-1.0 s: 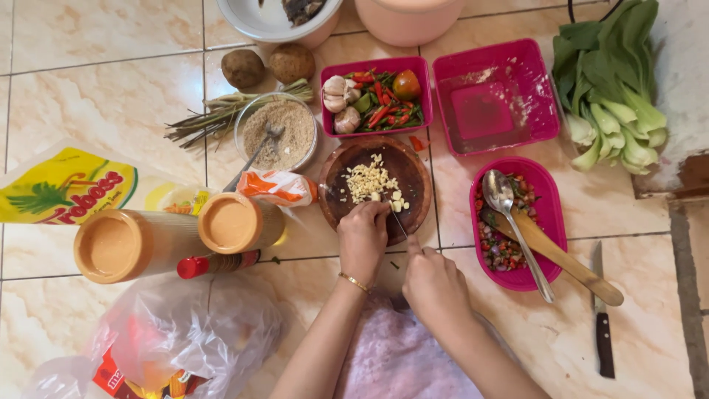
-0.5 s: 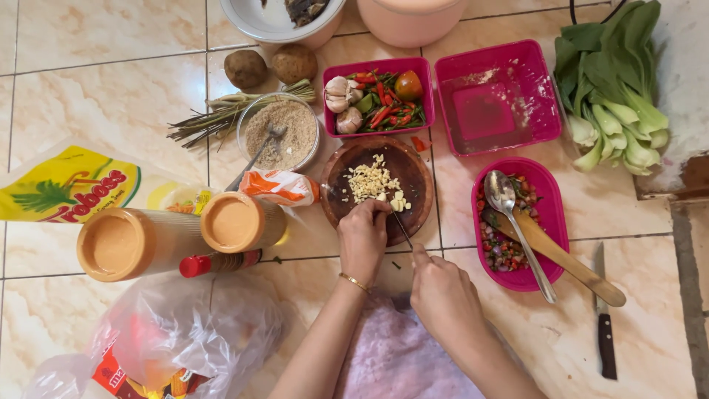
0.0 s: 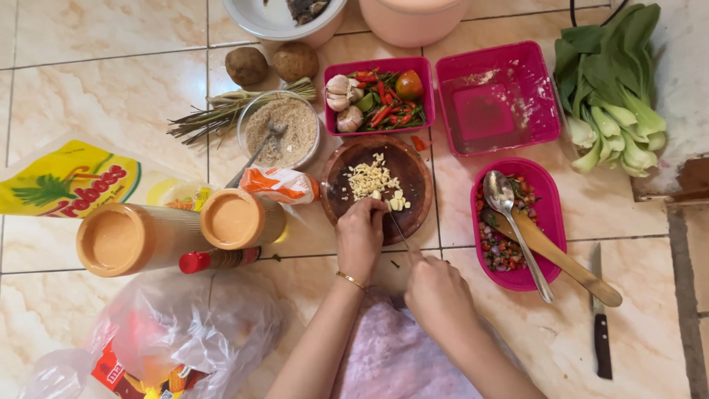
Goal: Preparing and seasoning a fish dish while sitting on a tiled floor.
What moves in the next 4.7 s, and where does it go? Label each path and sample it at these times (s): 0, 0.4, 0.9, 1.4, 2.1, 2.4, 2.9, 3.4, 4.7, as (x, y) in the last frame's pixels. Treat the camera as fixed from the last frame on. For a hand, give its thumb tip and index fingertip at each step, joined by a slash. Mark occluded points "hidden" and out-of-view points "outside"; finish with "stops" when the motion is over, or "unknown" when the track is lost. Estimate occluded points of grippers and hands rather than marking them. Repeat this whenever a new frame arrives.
small kitchen knife: (402, 235) (418, 232) (413, 231) (412, 229) (414, 229) (412, 229) (413, 230) (407, 224) (409, 231)
left hand: (378, 209)/(379, 207) (388, 210)/(390, 197) (393, 211)/(388, 207) (390, 209)/(389, 202) (387, 206)/(388, 205) (386, 207)/(387, 205) (385, 207)/(387, 206) (384, 207)/(387, 205) (381, 210)/(381, 208)
right hand: (418, 268)/(415, 244) (433, 267)/(433, 247) (426, 265)/(425, 245) (427, 263)/(424, 242) (431, 256)/(425, 242) (430, 257)/(425, 240) (431, 258)/(427, 247) (422, 251)/(420, 238) (425, 258)/(421, 245)

